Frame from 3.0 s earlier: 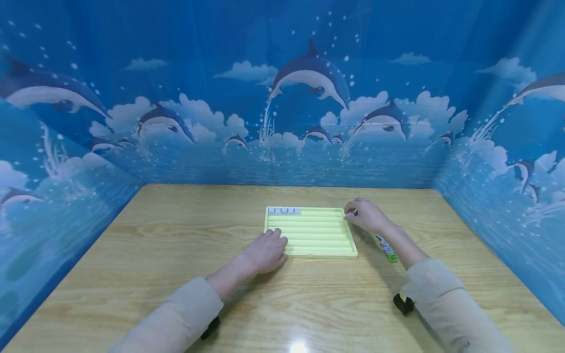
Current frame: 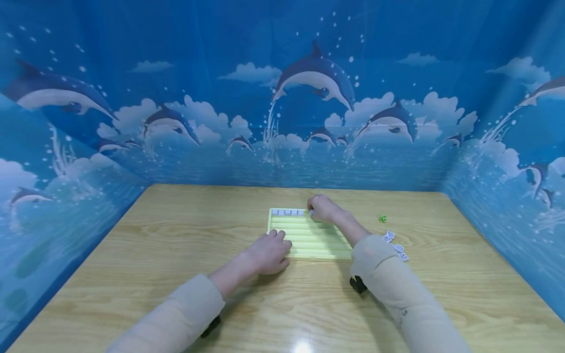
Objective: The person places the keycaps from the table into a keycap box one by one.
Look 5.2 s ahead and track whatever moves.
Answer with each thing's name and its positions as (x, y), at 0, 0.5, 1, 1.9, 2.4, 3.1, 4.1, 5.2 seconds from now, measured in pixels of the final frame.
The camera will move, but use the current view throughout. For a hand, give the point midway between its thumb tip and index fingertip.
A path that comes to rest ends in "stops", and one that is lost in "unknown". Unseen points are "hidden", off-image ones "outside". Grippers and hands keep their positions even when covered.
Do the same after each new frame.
right hand: (312, 214) (307, 213) (306, 215) (306, 212) (312, 213) (329, 215) (376, 226) (386, 234)

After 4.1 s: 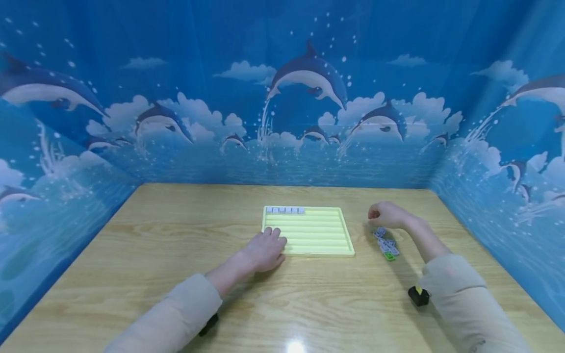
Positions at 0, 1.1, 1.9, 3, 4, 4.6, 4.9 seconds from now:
pale lavender keycap: (381, 231) (380, 230) (368, 216) (346, 206) (334, 203) (325, 193) (323, 195)
right hand: (368, 222) (378, 229) (366, 217) (343, 206) (330, 203) (321, 193) (319, 195)

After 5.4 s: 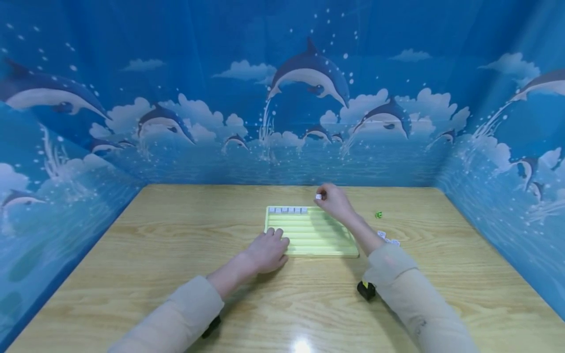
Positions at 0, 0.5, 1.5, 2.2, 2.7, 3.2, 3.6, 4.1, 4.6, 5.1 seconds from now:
pale lavender keycap: (319, 197) (317, 200) (312, 207) stops
right hand: (315, 198) (313, 201) (310, 209) (310, 212) (310, 212) (309, 211) (311, 209) (324, 209) (346, 213) (373, 231)

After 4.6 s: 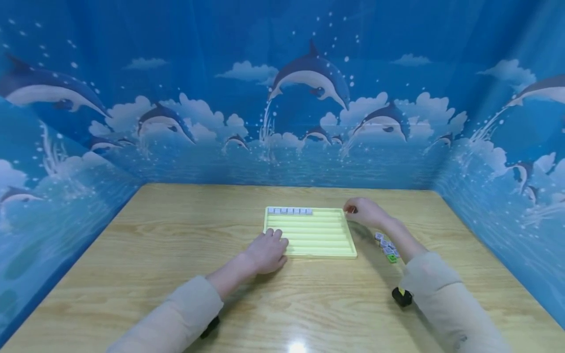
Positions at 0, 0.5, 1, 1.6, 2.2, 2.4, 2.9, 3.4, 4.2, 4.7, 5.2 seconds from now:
pale lavender keycap: (379, 236) (379, 236) (377, 235) (372, 224) (363, 221) (361, 221) (357, 219) (351, 218) (334, 211) (321, 210) (317, 210)
right hand: (345, 214) (371, 233) (374, 238) (370, 225) (362, 223) (359, 222) (354, 219) (348, 217) (331, 214) (318, 213) (316, 214)

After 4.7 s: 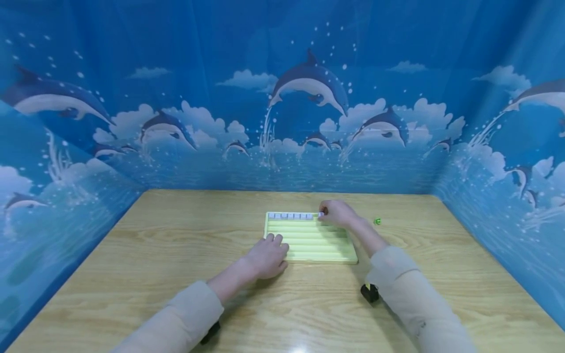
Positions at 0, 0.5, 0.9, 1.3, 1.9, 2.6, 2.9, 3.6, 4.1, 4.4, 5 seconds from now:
pale lavender keycap: (384, 249) (384, 249) (384, 249) (384, 249) (384, 249) (384, 249) (384, 249) (384, 249) (381, 245) (379, 240) (372, 230)
right hand: (318, 218) (316, 218) (316, 219) (315, 218) (318, 215) (349, 220) (363, 227) (377, 250) (377, 247) (375, 243) (370, 231)

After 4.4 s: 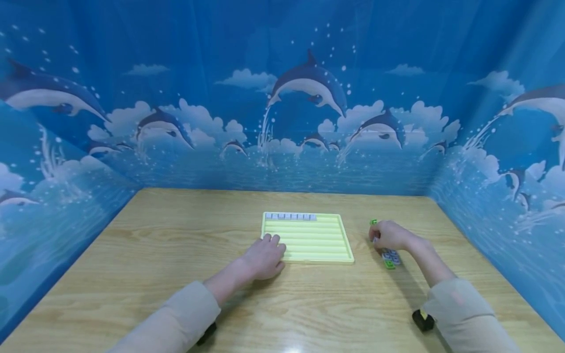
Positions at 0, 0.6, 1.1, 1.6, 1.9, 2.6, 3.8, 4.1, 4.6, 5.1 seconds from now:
pale lavender keycap: (376, 240) (369, 231) (363, 227) (357, 222) (353, 220) (348, 217) (328, 210) (325, 211) (323, 213) (321, 216)
right hand: (371, 244) (367, 232) (360, 227) (355, 223) (350, 221) (346, 218) (324, 212) (322, 212) (321, 215) (319, 217)

